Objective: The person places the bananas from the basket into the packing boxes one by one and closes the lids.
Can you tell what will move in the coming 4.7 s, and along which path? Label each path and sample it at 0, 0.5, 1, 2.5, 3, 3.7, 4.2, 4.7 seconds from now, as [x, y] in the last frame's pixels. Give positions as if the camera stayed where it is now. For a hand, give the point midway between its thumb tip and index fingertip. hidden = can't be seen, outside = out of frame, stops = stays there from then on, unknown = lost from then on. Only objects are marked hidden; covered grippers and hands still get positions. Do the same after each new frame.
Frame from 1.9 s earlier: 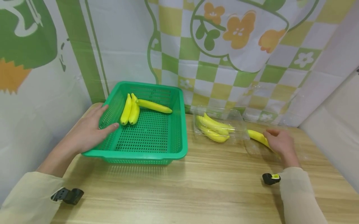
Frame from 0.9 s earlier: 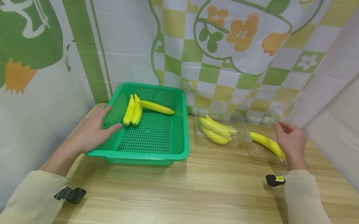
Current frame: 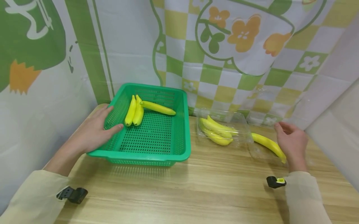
right hand: [270, 122] [266, 120] [256, 116] [197, 92] [186, 82] [172, 72] [161, 73] [151, 74]

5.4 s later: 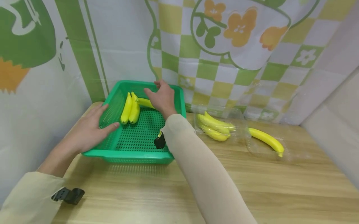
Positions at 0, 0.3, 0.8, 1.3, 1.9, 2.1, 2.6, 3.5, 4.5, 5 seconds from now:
yellow banana: [149, 104] [149, 104] [149, 104] [149, 104] [149, 104] [149, 104] [150, 106] [147, 113] [147, 88] [144, 86]
right hand: [146, 86] [145, 88] [147, 93] [147, 100] [146, 103] [146, 106] [148, 108] [147, 112] [146, 87] [144, 85]

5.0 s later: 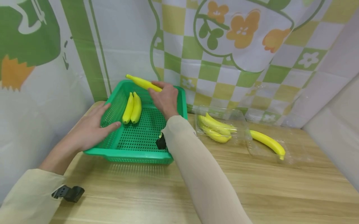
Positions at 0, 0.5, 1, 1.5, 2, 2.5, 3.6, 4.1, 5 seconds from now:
yellow banana: [148, 85] [147, 85] [147, 86] [147, 86] [146, 86] [147, 86] [146, 79] [154, 72] [184, 79]
right hand: [147, 85] [146, 85] [146, 86] [145, 86] [145, 85] [145, 85] [145, 79] [154, 72] [181, 80]

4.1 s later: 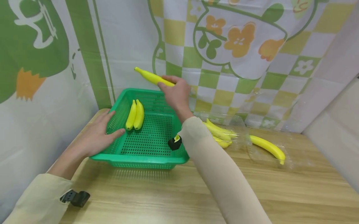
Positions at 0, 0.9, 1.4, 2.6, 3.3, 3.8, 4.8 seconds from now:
yellow banana: [156, 80] [185, 86] [203, 95] [250, 112] [265, 115] [268, 118] [268, 135]
right hand: [156, 80] [181, 87] [199, 95] [245, 110] [259, 115] [264, 118] [264, 133]

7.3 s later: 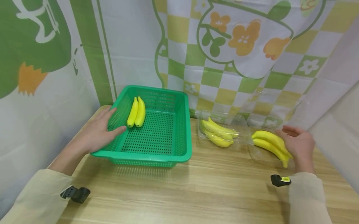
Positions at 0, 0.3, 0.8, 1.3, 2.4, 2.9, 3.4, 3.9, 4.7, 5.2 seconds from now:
right hand: [271, 127] [270, 126] [268, 126] [261, 123] [241, 110] [221, 102] [204, 95] [191, 89] [174, 80] [160, 79]

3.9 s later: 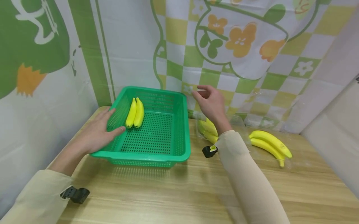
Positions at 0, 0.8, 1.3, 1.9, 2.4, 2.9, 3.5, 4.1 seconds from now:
right hand: [189, 90] [172, 81] [159, 80] [145, 82] [140, 88] [140, 96] [138, 101] [137, 107]

